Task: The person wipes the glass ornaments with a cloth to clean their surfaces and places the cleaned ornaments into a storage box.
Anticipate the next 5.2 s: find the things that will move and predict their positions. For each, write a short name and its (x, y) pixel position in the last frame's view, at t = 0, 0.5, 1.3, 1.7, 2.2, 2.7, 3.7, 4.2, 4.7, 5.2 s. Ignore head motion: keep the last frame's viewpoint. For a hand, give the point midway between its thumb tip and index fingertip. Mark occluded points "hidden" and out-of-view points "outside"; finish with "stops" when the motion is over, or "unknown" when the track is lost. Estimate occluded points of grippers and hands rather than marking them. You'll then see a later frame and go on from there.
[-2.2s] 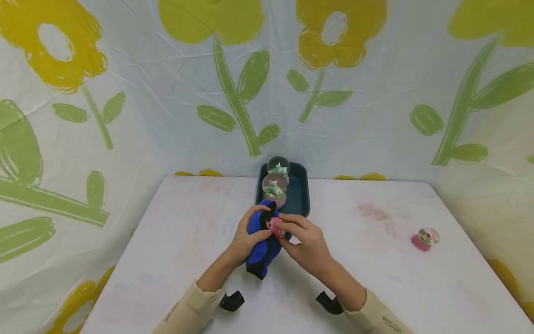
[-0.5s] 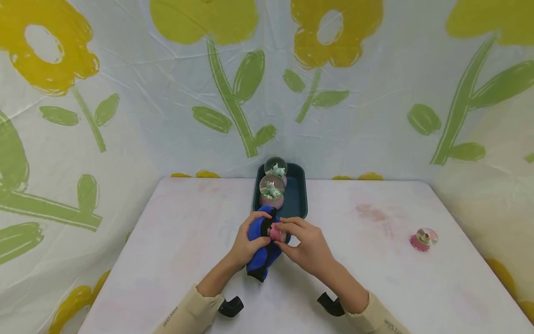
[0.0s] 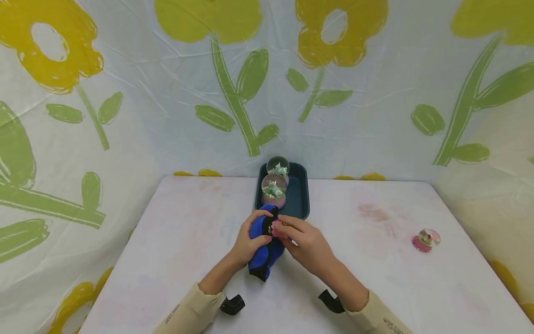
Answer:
small snow globe with pink base: (275, 228) (276, 230) (277, 232) (279, 236) (290, 226) (281, 230) (285, 234) stops
left hand: (281, 226) (280, 226) (280, 224) (278, 220) (273, 216) (281, 222) (284, 230) stops
right hand: (287, 234) (286, 233) (285, 233) (283, 236) (298, 225) (286, 232) stops

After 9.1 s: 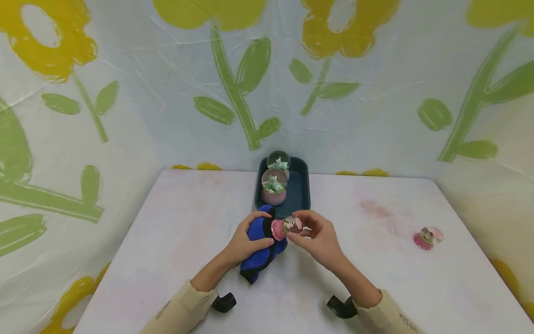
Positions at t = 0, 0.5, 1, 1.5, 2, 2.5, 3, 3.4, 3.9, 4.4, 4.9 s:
small snow globe with pink base: (286, 227) (304, 191) (307, 172) (301, 171) (295, 175) (294, 177) (293, 179) (293, 181) stops
left hand: (281, 227) (277, 227) (280, 237) stops
right hand: (300, 225) (314, 188) (314, 167) (307, 167) (304, 172) (302, 173) (301, 175) (299, 179) (299, 180) (304, 174) (328, 181)

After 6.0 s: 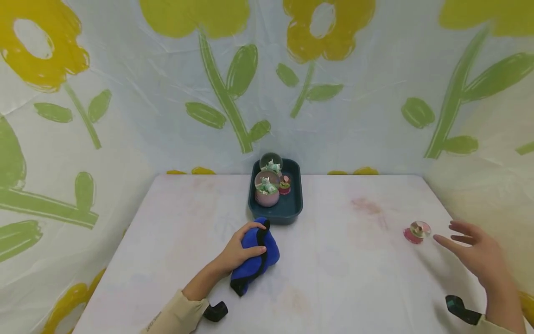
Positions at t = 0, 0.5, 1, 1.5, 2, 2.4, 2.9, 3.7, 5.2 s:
blue cloth with black trim: (255, 255) (255, 258) (257, 259) (258, 258) (261, 245) (254, 237) (248, 233) (251, 239) (261, 248)
small snow globe with pink base: (417, 232) (417, 233) (415, 231) (373, 206) (320, 199) (301, 209) (274, 219) (262, 225) (273, 229)
left hand: (274, 236) (275, 239) (276, 239) (274, 236) (275, 224) (267, 214) (264, 209) (269, 219) (280, 228)
right hand: (452, 229) (431, 235) (423, 233) (380, 208) (325, 201) (306, 213) (286, 222) (277, 228) (286, 234)

